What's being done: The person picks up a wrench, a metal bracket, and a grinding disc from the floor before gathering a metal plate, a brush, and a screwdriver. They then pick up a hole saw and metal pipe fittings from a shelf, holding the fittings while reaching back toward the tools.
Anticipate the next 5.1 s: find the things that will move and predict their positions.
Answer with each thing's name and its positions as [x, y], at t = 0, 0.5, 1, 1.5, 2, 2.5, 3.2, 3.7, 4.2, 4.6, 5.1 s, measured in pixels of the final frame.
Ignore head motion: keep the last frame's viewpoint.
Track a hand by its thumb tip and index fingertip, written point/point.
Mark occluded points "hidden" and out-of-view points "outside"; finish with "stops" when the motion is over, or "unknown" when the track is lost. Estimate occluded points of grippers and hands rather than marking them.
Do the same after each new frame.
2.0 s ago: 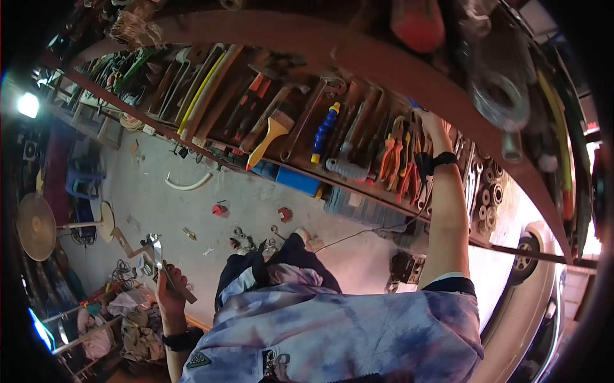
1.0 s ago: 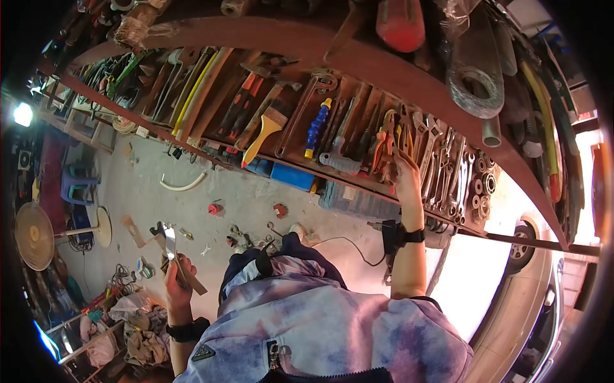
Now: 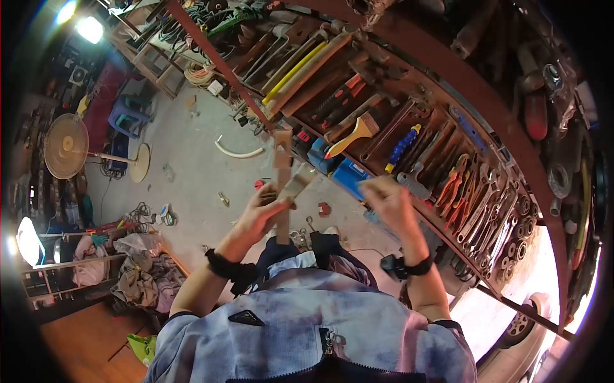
flat silver spanner: [296, 187] [298, 199] [302, 214] [314, 182] [388, 174] [415, 154] stops
bent metal bracket wrench: [282, 182] [299, 178] [260, 189] [287, 173] [318, 174] [350, 163] [367, 165] [389, 163] [446, 184] [456, 202] [437, 164]
black flat wrench: hidden hidden hidden hidden hidden hidden hidden hidden [394, 161] [395, 146] hidden
small rusty metal plate: hidden hidden [241, 194] [265, 177] [299, 174] [331, 165] [346, 166] [371, 167] [361, 160] [353, 154] [344, 148]
left hand: [288, 207]/[290, 198] [289, 194]/[296, 193] [251, 194]/[258, 196] [278, 181]/[282, 183] [312, 179]/[315, 182] [341, 171]/[347, 172] [363, 167]/[364, 173] [387, 169]/[385, 174] [396, 152]/[390, 155] [403, 139]/[395, 139] [341, 129]/[357, 132]
right hand: [368, 188]/[369, 182] [308, 189]/[307, 197] [316, 202]/[313, 211] [328, 172]/[326, 179] [402, 164]/[397, 176] [421, 146]/[420, 157] [350, 202]/[349, 205] [388, 197]/[386, 196] [430, 200]/[424, 198] [439, 224]/[435, 222] [433, 186]/[431, 185]

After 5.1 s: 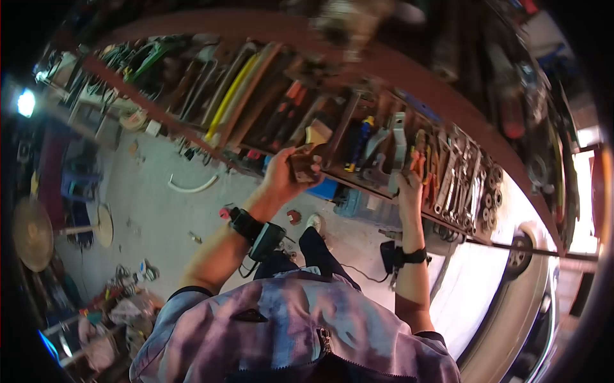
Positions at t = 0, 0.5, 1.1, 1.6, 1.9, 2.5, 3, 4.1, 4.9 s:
bent metal bracket wrench: [398, 151] [387, 146] stops
small rusty metal plate: [304, 167] [250, 210] [237, 255] [295, 287] [458, 270] [485, 236] stops
left hand: [296, 148]/[313, 147] [235, 187]/[255, 179] [219, 232]/[250, 239] [278, 262]/[306, 264] [394, 281]/[403, 279] [441, 289]/[441, 285] [426, 284]/[426, 277] [397, 286]/[397, 277] [353, 300]/[356, 288]
right hand: [400, 175]/[398, 173] [276, 221]/[273, 187] [239, 271]/[241, 242] [294, 300]/[303, 276] [456, 271]/[458, 269] [483, 238]/[491, 240] [479, 239]/[487, 237] [484, 242]/[484, 239] [482, 241]/[484, 232]

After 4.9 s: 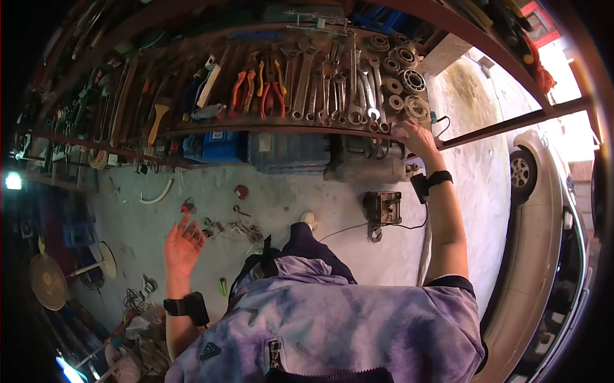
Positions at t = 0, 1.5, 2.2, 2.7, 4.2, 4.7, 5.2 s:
left hand: [176, 225]/[189, 216] [191, 234]/[200, 228] [190, 272]/[195, 268] [187, 296]/[190, 294] [248, 250]/[250, 247] [241, 261]/[243, 259] [230, 257]/[233, 254]
right hand: [403, 138]/[399, 124] [394, 127]/[401, 119] [406, 170]/[409, 168] [367, 258]/[370, 256] [295, 224]/[299, 223] [249, 232]/[252, 229] [240, 238]/[243, 239]

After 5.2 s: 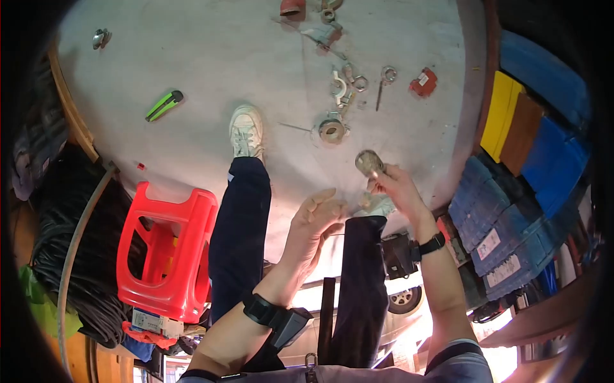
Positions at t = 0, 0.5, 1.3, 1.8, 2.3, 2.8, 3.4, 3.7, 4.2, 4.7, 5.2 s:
round steel pipe fitting: [369, 164] [341, 196] [305, 178] [263, 168] [272, 168] [288, 179] [257, 159] [251, 150] [254, 146] [271, 218] hidden
reddish pipe elbow: [293, 9] [293, 9] [293, 9] [291, 9] [343, 26] [326, 162] [293, 153] [289, 148] [295, 136] [345, 217] hidden
red hole saw: outside outside outside outside outside outside outside outside outside [468, 8] hidden
left hand: [339, 210]/[337, 195] [354, 213]/[345, 187] [311, 178]/[306, 165] [261, 159]/[261, 148] [269, 152]/[285, 136] [256, 160]/[306, 125] [211, 115]/[282, 98] [206, 117]/[275, 97] [218, 122]/[270, 98] [216, 186]/[314, 155] unknown
right hand: [378, 171]/[371, 175] [353, 210]/[337, 213] [355, 119]/[364, 119] [292, 6]/outside [334, 23]/[335, 30] [335, 188]/[330, 151] [394, 101]/[396, 107] [380, 34]/[382, 23] outside [493, 4]/outside unknown

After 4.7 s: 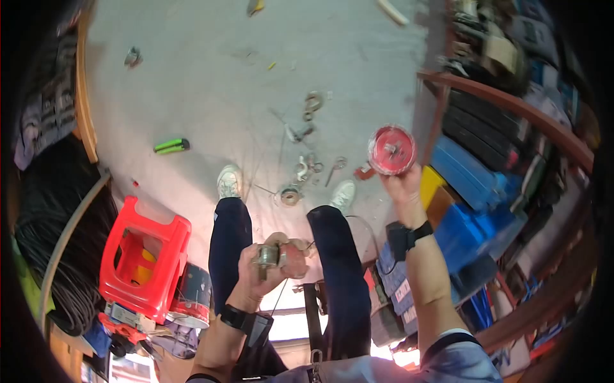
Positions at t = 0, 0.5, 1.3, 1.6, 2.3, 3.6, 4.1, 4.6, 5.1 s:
red hole saw: [391, 150] [491, 370] outside outside hidden hidden hidden hidden hidden
right hand: [407, 152]/[394, 140] [491, 377]/[496, 372] outside outside unknown

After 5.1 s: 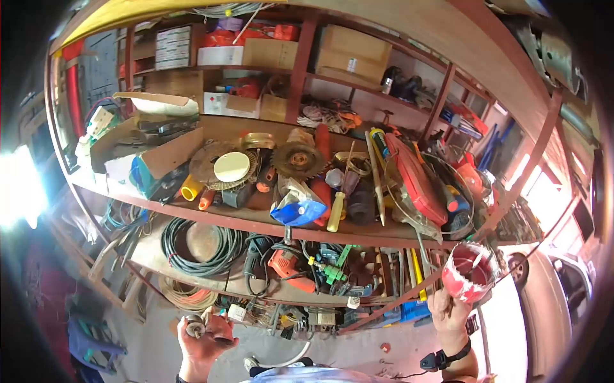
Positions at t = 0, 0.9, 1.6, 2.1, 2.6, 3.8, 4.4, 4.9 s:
round steel pipe fitting: [196, 328] [191, 310] [202, 325] [180, 326] [141, 313] [147, 295] [157, 311] [202, 332]
reddish pipe elbow: [221, 331] [217, 312] [227, 323] [203, 324] [160, 312] [162, 293] [175, 307] [221, 329]
red hole saw: [469, 272] [506, 273] [498, 248] [439, 184] [313, 83] [271, 261] [265, 289] [298, 307]
left hand: [183, 318]/[213, 312] [181, 298]/[210, 289] [191, 314]/[219, 300] [169, 315]/[195, 305] [134, 305]/[154, 302] [135, 282]/[159, 273] [143, 297]/[167, 286] [185, 323]/[209, 309]
right hand: [461, 289]/[446, 303] [499, 296]/[489, 285] [491, 269]/[483, 259] [441, 211]/[426, 212] [332, 108]/[326, 107] [285, 287]/[282, 261] [276, 301]/[271, 293] [308, 318]/[302, 315]

